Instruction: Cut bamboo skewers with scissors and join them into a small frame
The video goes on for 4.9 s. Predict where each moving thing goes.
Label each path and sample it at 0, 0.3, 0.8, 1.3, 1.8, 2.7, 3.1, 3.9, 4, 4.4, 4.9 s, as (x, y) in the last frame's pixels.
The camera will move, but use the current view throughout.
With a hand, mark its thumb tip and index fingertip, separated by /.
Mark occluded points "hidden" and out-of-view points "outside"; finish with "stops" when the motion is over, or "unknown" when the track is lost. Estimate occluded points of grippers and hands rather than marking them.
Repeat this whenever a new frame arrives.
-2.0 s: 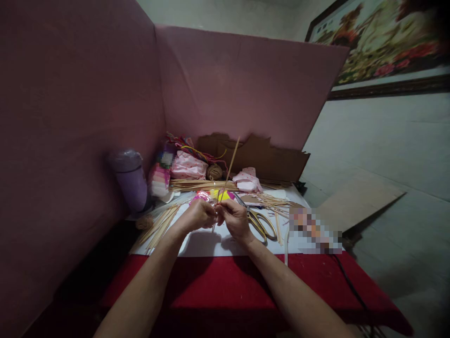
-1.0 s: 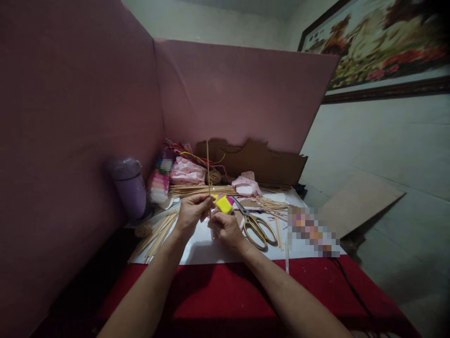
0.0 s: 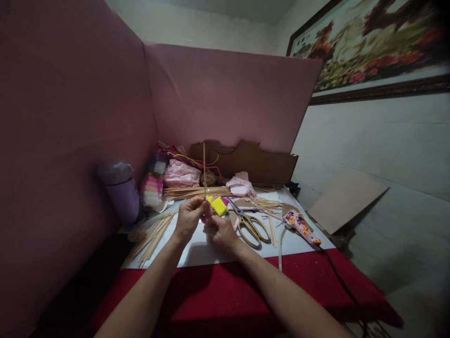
gold-handled scissors: (245, 220) (245, 220) (244, 220) (249, 224) (241, 226) stops
long bamboo skewer: (205, 191) (204, 194) (206, 194) (207, 194) (213, 201) (215, 203) (214, 203) (215, 204) (215, 202) stops
left hand: (212, 202)/(210, 210) (211, 201)/(209, 210) (212, 203)/(210, 211) (212, 203)/(208, 211) (214, 208)/(213, 219) (215, 211)/(215, 218) (215, 210)/(214, 218) (216, 209)/(215, 219) (217, 208)/(216, 218) (216, 206)/(213, 216) (217, 206)/(215, 215)
right hand: (207, 230)/(210, 234) (212, 223)/(214, 224) (253, 230)/(249, 219) (252, 240)/(249, 224) (240, 239)/(247, 230) (235, 241)/(242, 231) stops

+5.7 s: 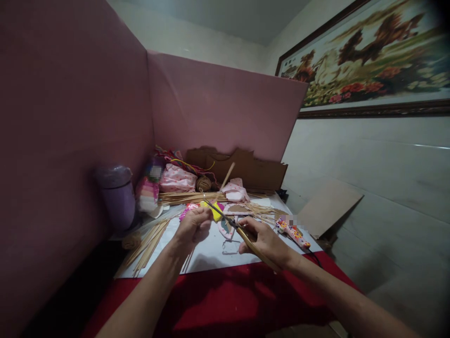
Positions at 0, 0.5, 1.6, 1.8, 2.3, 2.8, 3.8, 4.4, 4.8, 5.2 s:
gold-handled scissors: (242, 234) (244, 219) (251, 220) stops
long bamboo skewer: (213, 204) (212, 206) (221, 218) (221, 220) (221, 219) (223, 218) (224, 217) (225, 218) (224, 221) (222, 222)
left hand: (212, 209)/(206, 218) (216, 208)/(211, 215) (215, 219)/(212, 227) (214, 218)/(211, 225) (216, 219)/(213, 226) (217, 222)/(221, 221) (222, 219)/(218, 230) (223, 220)/(218, 230) (222, 222)/(213, 234) (218, 223)/(213, 233)
right hand: (235, 253)/(238, 233) (247, 222)/(246, 219) (234, 221)/(232, 223) (232, 218)/(231, 219) (226, 217)/(225, 219) (231, 221)/(227, 220) (229, 216)/(229, 215) (232, 217)/(231, 220) (230, 222)/(232, 225) (227, 222)/(230, 226)

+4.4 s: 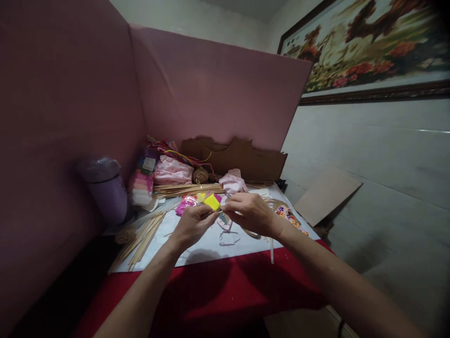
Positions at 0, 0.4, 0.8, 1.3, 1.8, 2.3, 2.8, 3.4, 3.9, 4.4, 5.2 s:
long bamboo skewer: (220, 211) (220, 214) (217, 214) (215, 212) (212, 203) (210, 208) (208, 210) hidden hidden hidden hidden
magenta clay packet: (186, 205) (186, 205) (186, 205) (186, 205) (186, 205) (186, 205) (186, 205) (186, 205) (186, 205) (198, 209) (199, 216)
left hand: (218, 213)/(213, 224) (217, 215)/(208, 227) (214, 216)/(208, 226) (215, 212)/(211, 219) (208, 206)/(207, 210) (209, 210)/(208, 216) (205, 209)/(205, 217) (175, 206)/(177, 208) (222, 217)/(224, 219) (192, 202)/(194, 199) (180, 200)/(186, 198)
right hand: (227, 210)/(226, 213) (226, 214)/(228, 217) (223, 215)/(226, 219) (216, 212)/(220, 217) (217, 204)/(215, 205) (216, 209)/(214, 214) (211, 212)/(209, 216) (202, 224)/(201, 230) (207, 227)/(206, 231) (234, 197)/(227, 204) (227, 201)/(223, 209)

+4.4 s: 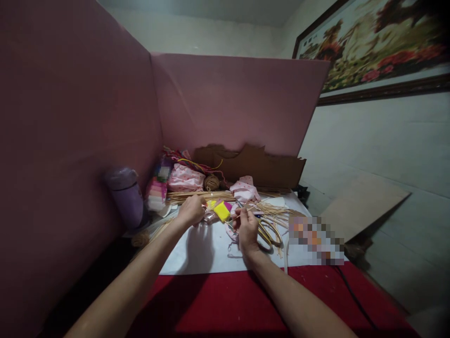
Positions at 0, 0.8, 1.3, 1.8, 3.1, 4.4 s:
small bunch of bamboo skewers: hidden hidden hidden hidden (203, 185) (209, 194)
left hand: (202, 209)/(204, 206) (192, 206)/(197, 204) unknown
right hand: (243, 206)/(237, 213) (236, 210)/(233, 218) (233, 212)/(230, 219) (233, 212)/(230, 221) stops

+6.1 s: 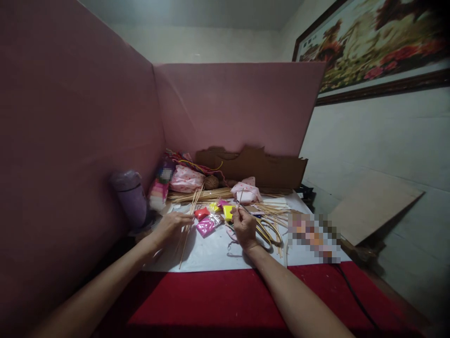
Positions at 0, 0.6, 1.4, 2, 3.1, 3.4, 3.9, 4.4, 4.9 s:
short bamboo skewer piece: (238, 205) (237, 208) (221, 220) (211, 225) (209, 223) (210, 221) (211, 220) (210, 223) hidden
long bamboo skewer: hidden (188, 217) (216, 189) (208, 193) (207, 197) (208, 198) (210, 197) (209, 199) (207, 202)
right hand: (235, 208)/(231, 216) (232, 210)/(230, 219) (218, 223)/(216, 222) (210, 229)/(211, 230) (210, 234)/(211, 236) (211, 235)/(212, 238) (211, 237)/(210, 240) (211, 236)/(212, 241) (261, 230)/(257, 225)

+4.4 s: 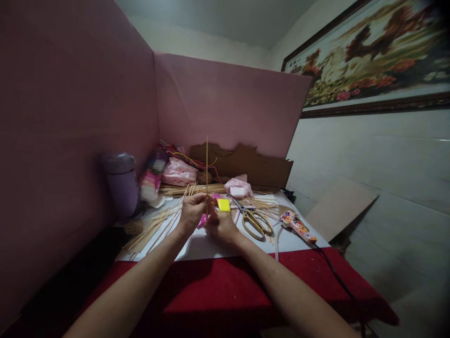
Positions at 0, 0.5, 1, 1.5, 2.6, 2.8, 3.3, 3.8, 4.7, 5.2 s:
gold-handled scissors: (249, 216) (247, 216) (254, 210) (260, 225) (245, 226) (243, 225) (243, 227) (241, 229) (241, 234) (240, 233)
long bamboo skewer: (207, 188) (206, 189) (207, 187) (212, 194) (217, 202) stops
left hand: (213, 197)/(213, 202) (212, 196)/(212, 202) (213, 197)/(211, 205) (214, 202)/(210, 212) (216, 212)/(214, 220) (215, 213)/(213, 221) (216, 211)/(214, 221) (215, 211)/(214, 221) (217, 216)/(210, 222) (215, 209)/(211, 218)
right hand: (207, 226)/(207, 231) (255, 221)/(250, 217) (256, 214)/(255, 203) (251, 235)/(253, 224) (233, 234)/(238, 227) (231, 236)/(237, 227) (230, 236)/(237, 228) (227, 240)/(238, 230) (229, 248)/(239, 233) (226, 243)/(237, 232)

